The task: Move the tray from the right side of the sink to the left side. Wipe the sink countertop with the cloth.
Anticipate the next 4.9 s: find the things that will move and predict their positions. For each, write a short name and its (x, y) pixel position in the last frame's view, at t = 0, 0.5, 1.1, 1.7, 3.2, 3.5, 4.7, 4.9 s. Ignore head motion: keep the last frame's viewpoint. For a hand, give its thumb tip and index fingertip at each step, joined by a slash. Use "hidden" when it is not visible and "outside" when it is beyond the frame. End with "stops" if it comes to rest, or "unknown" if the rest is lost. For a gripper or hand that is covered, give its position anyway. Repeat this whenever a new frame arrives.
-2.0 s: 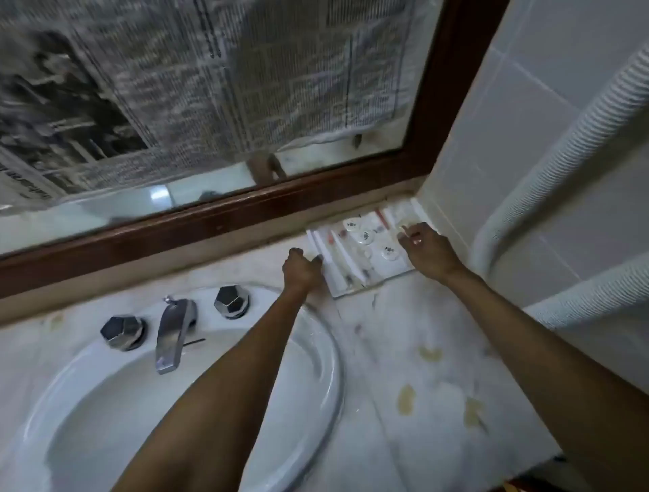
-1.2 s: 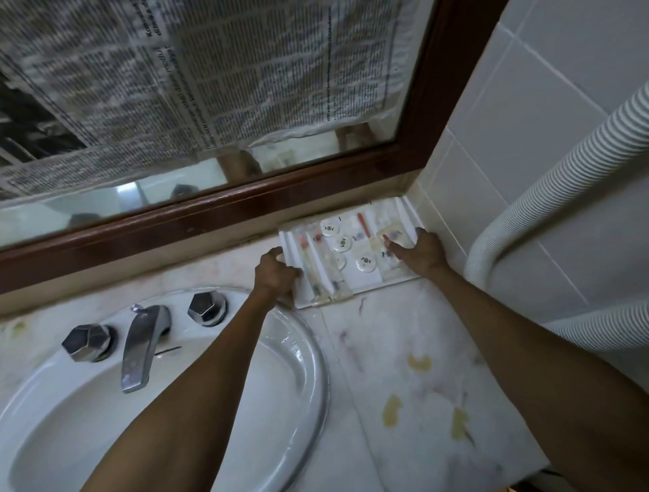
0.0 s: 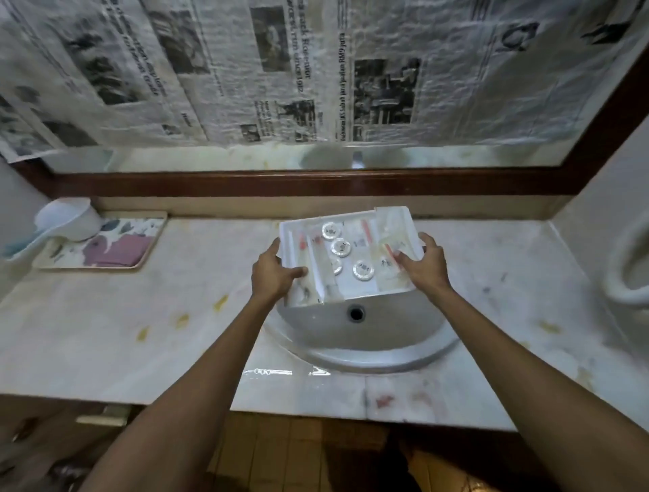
white tray of toiletries: (351, 256) (192, 289) (62, 325) (18, 337) (9, 331) stops
pink cloth: (126, 251) (126, 251) (126, 251) (126, 251) (126, 251) (133, 249) (176, 247) (166, 245)
left hand: (308, 270)/(278, 240) (142, 318)/(107, 299) (7, 364)/outside outside (96, 246)/(88, 242) (124, 248)/(110, 238) (190, 249)/(185, 233) (176, 245)/(170, 231)
right hand: (388, 249)/(414, 237) (224, 271)/(253, 248) (78, 295)/(114, 274) (17, 314)/(61, 279) (139, 242)/(152, 236) (129, 251)/(147, 248) (218, 236)/(230, 226) (218, 237)/(230, 226)

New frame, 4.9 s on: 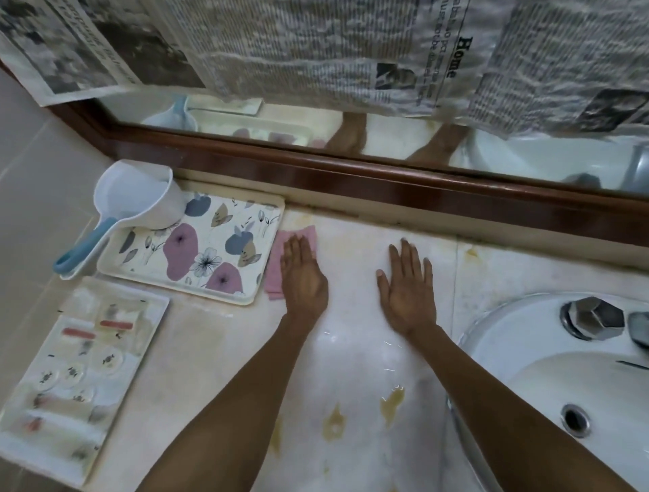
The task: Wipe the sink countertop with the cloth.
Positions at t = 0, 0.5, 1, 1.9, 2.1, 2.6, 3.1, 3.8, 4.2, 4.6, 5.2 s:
pink cloth: (290, 262) (320, 259) (395, 282) (404, 263) (463, 263) (431, 259) (372, 267) (361, 332) (367, 400) (352, 424) (263, 457)
left hand: (307, 266)/(296, 239) (348, 278)/(345, 247) (415, 305)/(419, 275) (422, 283)/(433, 262) (495, 278)/(505, 260) (457, 273)/(464, 252) (393, 282)/(401, 263) (380, 363)/(388, 331) (380, 443)/(397, 408) (374, 474)/(389, 436) outside/(297, 463)
right hand: (383, 270)/(395, 247) (384, 270)/(394, 247) (503, 288)/(505, 274) (550, 308)/(554, 282) (550, 308)/(555, 283) (539, 304)/(538, 288) (520, 302)/(524, 291) (495, 350)/(513, 325) (490, 379)/(507, 353) (447, 385)/(461, 353) (345, 380)/(354, 349)

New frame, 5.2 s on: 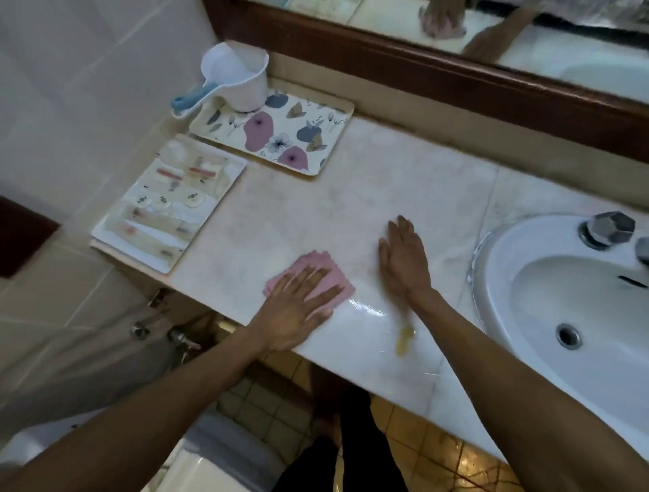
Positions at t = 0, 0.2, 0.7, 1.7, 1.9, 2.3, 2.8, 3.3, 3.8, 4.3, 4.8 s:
pink cloth: (309, 283) (300, 231) (253, 232) (211, 256) (270, 240) (279, 246) (341, 288) (405, 340) (449, 381) (417, 348) (456, 363)
left hand: (327, 314)/(338, 288) (324, 249)/(324, 223) (274, 239)/(273, 216) (233, 270)/(238, 244) (294, 253)/(293, 229) (298, 262)/(307, 239) (351, 312)/(369, 292) (417, 372)/(439, 354) (471, 410)/(479, 376) (451, 358)/(443, 322) (477, 390)/(490, 359)
right hand: (386, 241)/(395, 224) (384, 246)/(394, 225) (376, 241)/(385, 222) (309, 229)/(317, 212) (340, 231)/(347, 216) (417, 258)/(425, 245) (485, 312)/(492, 283) (508, 332)/(515, 309) (558, 381)/(543, 378) (580, 393)/(561, 398) (602, 391)/(577, 394)

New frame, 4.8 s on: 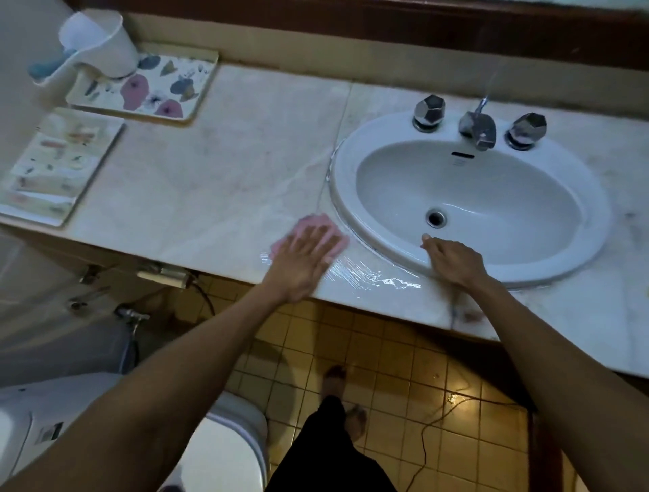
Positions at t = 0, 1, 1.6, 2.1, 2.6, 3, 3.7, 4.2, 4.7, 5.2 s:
pink cloth: (309, 239) (511, 321) (546, 318) (598, 300) (580, 349) (639, 273) outside outside outside outside
left hand: (328, 256)/(338, 232) (541, 344)/(544, 306) (582, 333)/(572, 296) (623, 316)/(640, 298) (583, 372)/(610, 356) outside outside outside outside outside
right hand: (425, 236)/(422, 250) (558, 269)/(561, 288) outside outside outside outside outside outside outside outside

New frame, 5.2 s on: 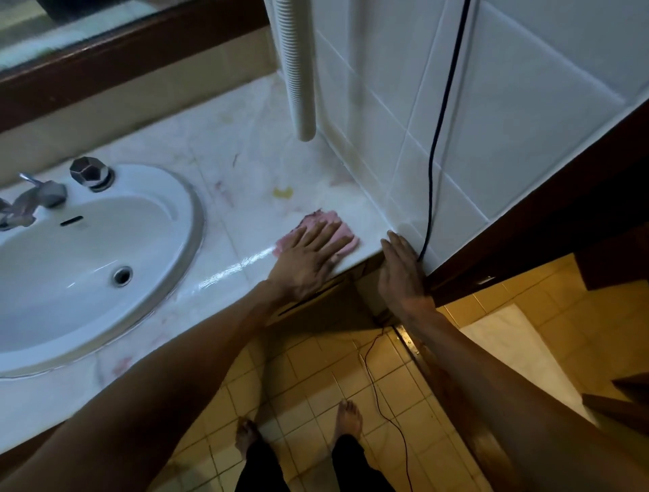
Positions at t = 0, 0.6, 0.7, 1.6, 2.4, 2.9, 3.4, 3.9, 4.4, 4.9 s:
pink cloth: (316, 237) (260, 183) (283, 187) (268, 178) (210, 146) (154, 136) (197, 129) (224, 120) (256, 87) (246, 96)
left hand: (334, 256)/(350, 233) (281, 176)/(279, 159) (305, 193)/(310, 172) (286, 189)/(298, 170) (229, 144)/(224, 129) (170, 127)/(161, 117) (213, 136)/(222, 122) (241, 127)/(250, 114) (276, 92)/(278, 76) (264, 102)/(273, 88)
right hand: (387, 261)/(384, 238) (340, 190)/(343, 179) (337, 184)/(341, 176) (340, 202)/(347, 184) (281, 154)/(288, 137) (269, 132)/(277, 119) (280, 130)/(285, 115) (283, 129)/(292, 117) (281, 131)/(290, 118) (286, 139)/(295, 125)

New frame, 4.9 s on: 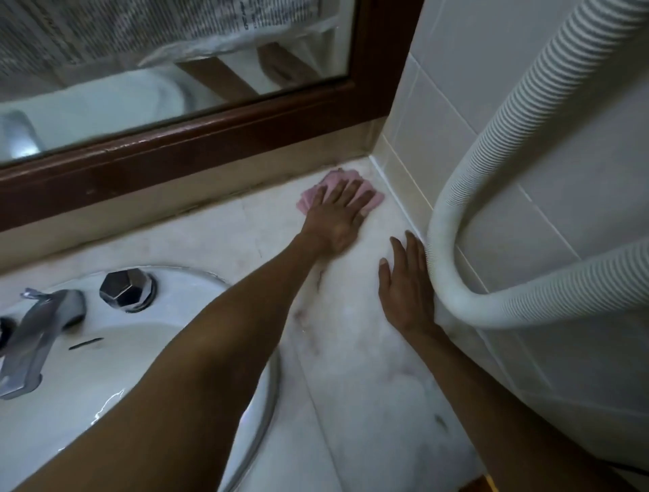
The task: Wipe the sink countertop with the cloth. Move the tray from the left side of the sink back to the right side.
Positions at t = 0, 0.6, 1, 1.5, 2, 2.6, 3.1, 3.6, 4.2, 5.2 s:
pink cloth: (340, 194) (327, 393) outside outside outside outside outside outside outside outside
left hand: (365, 209)/(374, 188) (363, 410)/(359, 368) outside outside outside outside outside outside outside outside
right hand: (389, 260)/(398, 240) (417, 368)/(424, 337) (344, 429)/(347, 398) outside outside outside outside outside outside outside

